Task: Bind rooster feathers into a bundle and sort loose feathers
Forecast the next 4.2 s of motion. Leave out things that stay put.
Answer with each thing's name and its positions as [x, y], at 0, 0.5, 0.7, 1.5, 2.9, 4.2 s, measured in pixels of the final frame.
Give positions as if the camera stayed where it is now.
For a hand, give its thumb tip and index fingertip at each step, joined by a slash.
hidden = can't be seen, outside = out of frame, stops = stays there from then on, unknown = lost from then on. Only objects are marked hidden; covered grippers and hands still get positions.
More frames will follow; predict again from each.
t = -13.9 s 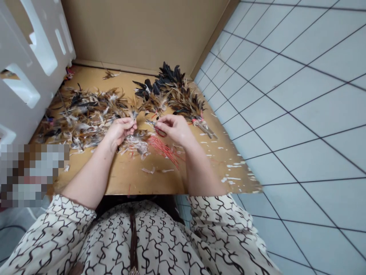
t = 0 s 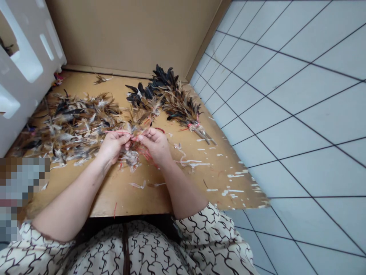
small bundle of brown rooster feathers: [135, 126] [138, 127] [137, 126] [138, 131] [139, 126] [147, 133]
piece of red string: [130, 136] [132, 136] [133, 137] [144, 141] [135, 142] [137, 146]
left hand: [136, 136]/[132, 137] [139, 138]/[134, 141] [138, 137]/[132, 140] [130, 135]/[131, 137] [140, 136]/[137, 141] [142, 143]/[140, 144]
right hand: [135, 135]/[140, 138] [133, 138]/[140, 139] [134, 137]/[141, 138] [160, 123]/[166, 127] [135, 133]/[141, 139] [135, 138]/[139, 138]

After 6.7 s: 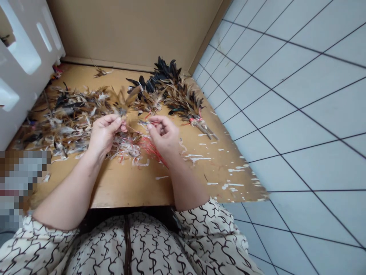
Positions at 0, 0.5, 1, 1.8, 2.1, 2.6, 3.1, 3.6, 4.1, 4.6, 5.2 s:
small bundle of brown rooster feathers: [122, 106] [134, 114] [121, 107] [144, 122] [144, 125] [139, 136] [149, 127] [143, 130] [138, 140] [141, 123] [140, 123]
piece of red string: [134, 130] [132, 133] [130, 129] [135, 135] [134, 137] [136, 137] [139, 137] [134, 139] [140, 149] [133, 135] [133, 134]
left hand: [126, 118]/[121, 121] [135, 125]/[130, 130] [125, 117]/[121, 122] [140, 129]/[137, 136] [134, 131]/[133, 138] [129, 140]/[135, 143] [144, 135]/[137, 140] [132, 134]/[133, 138] [139, 153]/[137, 157] [137, 130]/[132, 134] [135, 131]/[132, 134]
right hand: [147, 124]/[148, 121] [131, 133]/[132, 136] [139, 131]/[142, 134] [138, 134]/[137, 140] [137, 134]/[137, 138] [140, 136]/[138, 141] unknown

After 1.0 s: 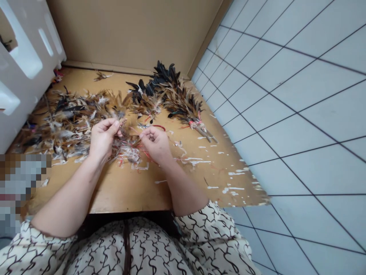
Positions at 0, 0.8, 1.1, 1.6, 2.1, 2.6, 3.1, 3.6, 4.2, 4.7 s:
small bundle of brown rooster feathers: [121, 112] [143, 125] [143, 129] [138, 140] [148, 131] [142, 133] [137, 144] [140, 127] stops
piece of red string: [129, 133] [134, 139] [134, 140] [136, 141] [138, 141] [133, 142] [140, 153] [133, 139] stops
left hand: [124, 121]/[120, 126] [139, 133]/[136, 140] [133, 135]/[132, 141] [128, 143]/[134, 146] [143, 139]/[136, 144] [131, 138]/[132, 142] [138, 157]/[136, 161] [136, 134]/[131, 138] [134, 134]/[132, 138] [135, 138]/[132, 140]
right hand: [138, 135]/[141, 138] [137, 138]/[137, 143] [136, 138]/[136, 142] [139, 140]/[138, 145] unknown

